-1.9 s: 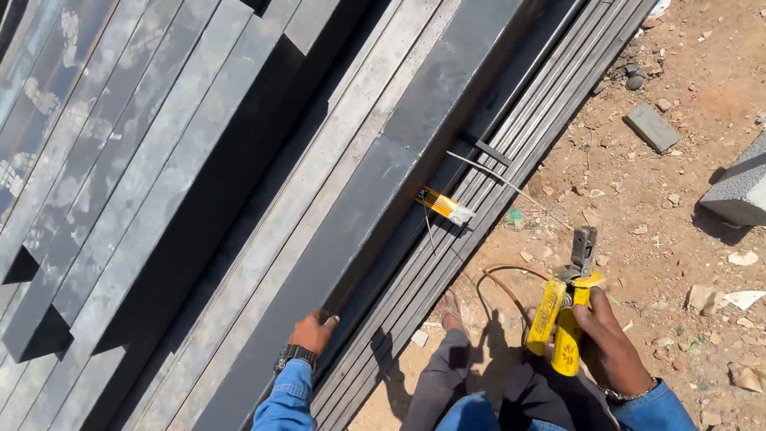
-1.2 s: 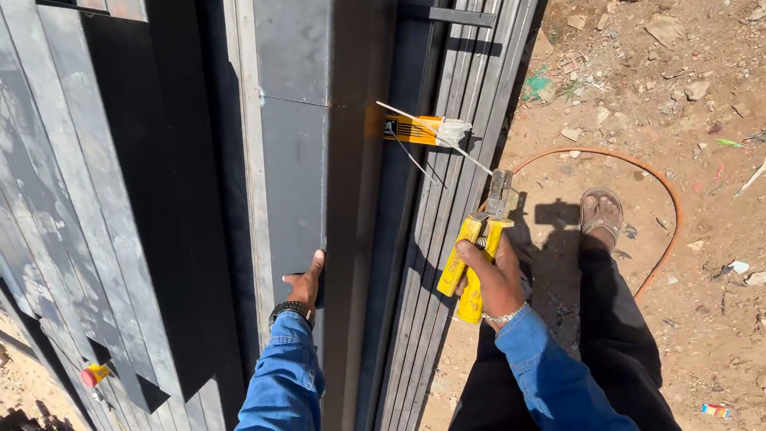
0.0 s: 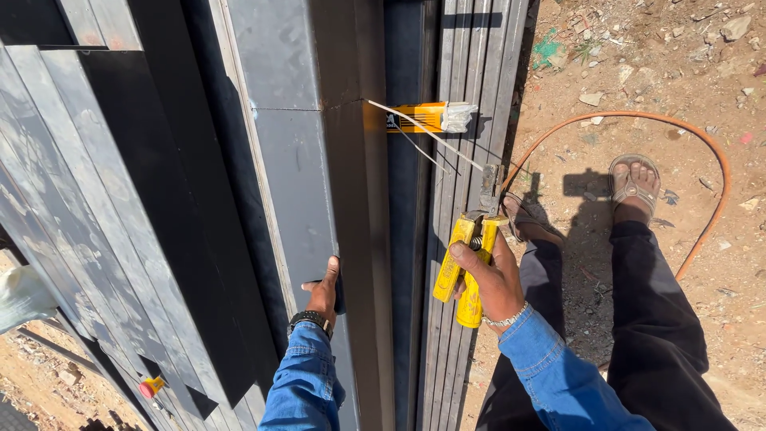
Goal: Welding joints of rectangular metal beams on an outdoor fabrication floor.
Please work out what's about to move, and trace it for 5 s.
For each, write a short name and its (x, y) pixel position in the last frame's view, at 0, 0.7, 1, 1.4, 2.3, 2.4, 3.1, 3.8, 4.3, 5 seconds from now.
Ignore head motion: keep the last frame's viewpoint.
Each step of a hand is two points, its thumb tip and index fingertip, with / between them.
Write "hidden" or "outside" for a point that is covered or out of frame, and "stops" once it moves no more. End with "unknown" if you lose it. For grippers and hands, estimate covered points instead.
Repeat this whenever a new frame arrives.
yellow electrode holder with welding rod: (475, 245) (477, 251) (443, 253) (415, 250) (410, 248) (410, 247) (427, 231) (400, 254) stops
left hand: (332, 259)/(302, 287) (326, 271)/(296, 298) (321, 272)/(293, 299) (321, 276)/(295, 305) (324, 290)/(304, 320) (326, 290)/(306, 319) (322, 292)/(306, 324) (327, 292)/(311, 323) (327, 288)/(309, 316) (324, 286)/(305, 314)
right hand: (457, 249)/(458, 239) (472, 239)/(462, 228) (417, 265)/(430, 237) (386, 289)/(423, 245) (380, 271)/(400, 236) (380, 274)/(399, 236) (421, 229)/(415, 224) (370, 280)/(391, 244) stops

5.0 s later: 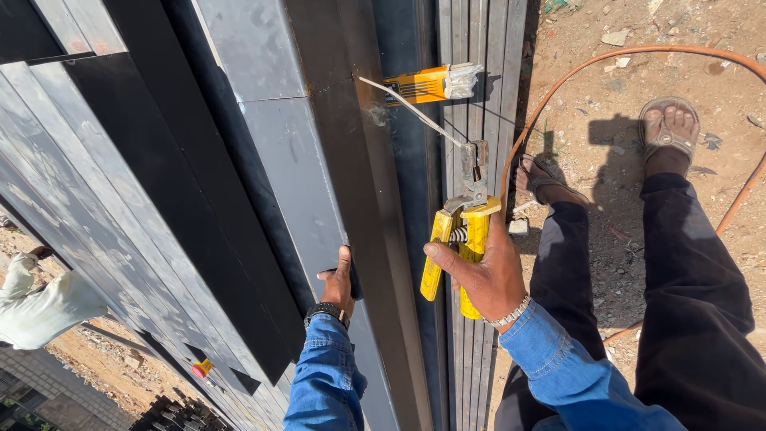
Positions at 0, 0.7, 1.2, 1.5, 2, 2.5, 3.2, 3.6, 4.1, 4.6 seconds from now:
yellow electrode holder with welding rod: (467, 226) (458, 220) (451, 217) (440, 211) (433, 211) (439, 207) (455, 203) (454, 198) (464, 188) (466, 192)
left hand: (346, 249)/(317, 275) (344, 248)/(317, 275) (342, 253)/(316, 280) (338, 254)/(313, 281) (334, 254)/(310, 284) (331, 242)/(305, 271) (337, 230)/(311, 257) (332, 225)/(304, 250) (336, 214)/(306, 239) (322, 206)/(293, 234)
right hand: (432, 247)/(456, 211) (425, 242)/(448, 205) (418, 241)/(440, 201) (408, 237)/(428, 196) (403, 236)/(423, 194) (408, 232)/(429, 190) (424, 229)/(444, 185) (420, 222)/(442, 180) (430, 216)/(452, 169) (423, 225)/(450, 172)

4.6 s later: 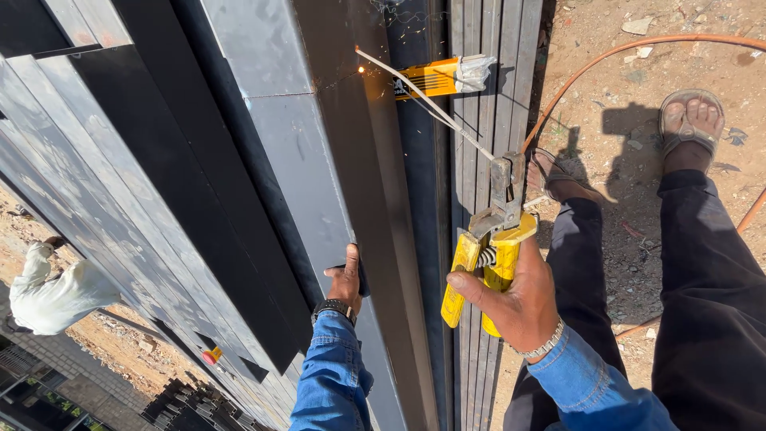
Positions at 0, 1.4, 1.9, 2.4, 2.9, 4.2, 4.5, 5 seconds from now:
yellow electrode holder with welding rod: (496, 243) (479, 288) (477, 299) (479, 309) (500, 334) outside outside outside
left hand: (351, 245)/(322, 270) (351, 264)/(320, 291) (354, 275)/(324, 301) (357, 275)/(325, 299) (367, 280)/(334, 301) (407, 231)/(355, 248) (474, 229)/(436, 222) outside
right hand: (455, 273)/(480, 223) (445, 336)/(468, 285) (442, 347)/(463, 297) (443, 355)/(468, 304) (460, 383)/(487, 323) outside outside outside

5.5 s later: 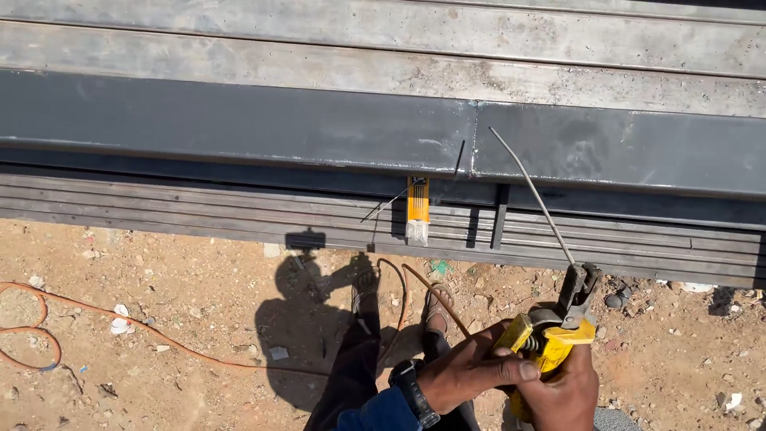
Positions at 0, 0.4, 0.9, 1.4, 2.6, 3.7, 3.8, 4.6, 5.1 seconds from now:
yellow electrode holder with welding rod: (554, 335) (541, 253) (545, 254) (542, 256) (546, 261) stops
left hand: (529, 363)/(543, 338) (518, 275)/(535, 266) stops
right hand: (513, 351)/(545, 317) (500, 272)/(536, 241) (504, 274)/(539, 243) (503, 277)/(539, 247) stops

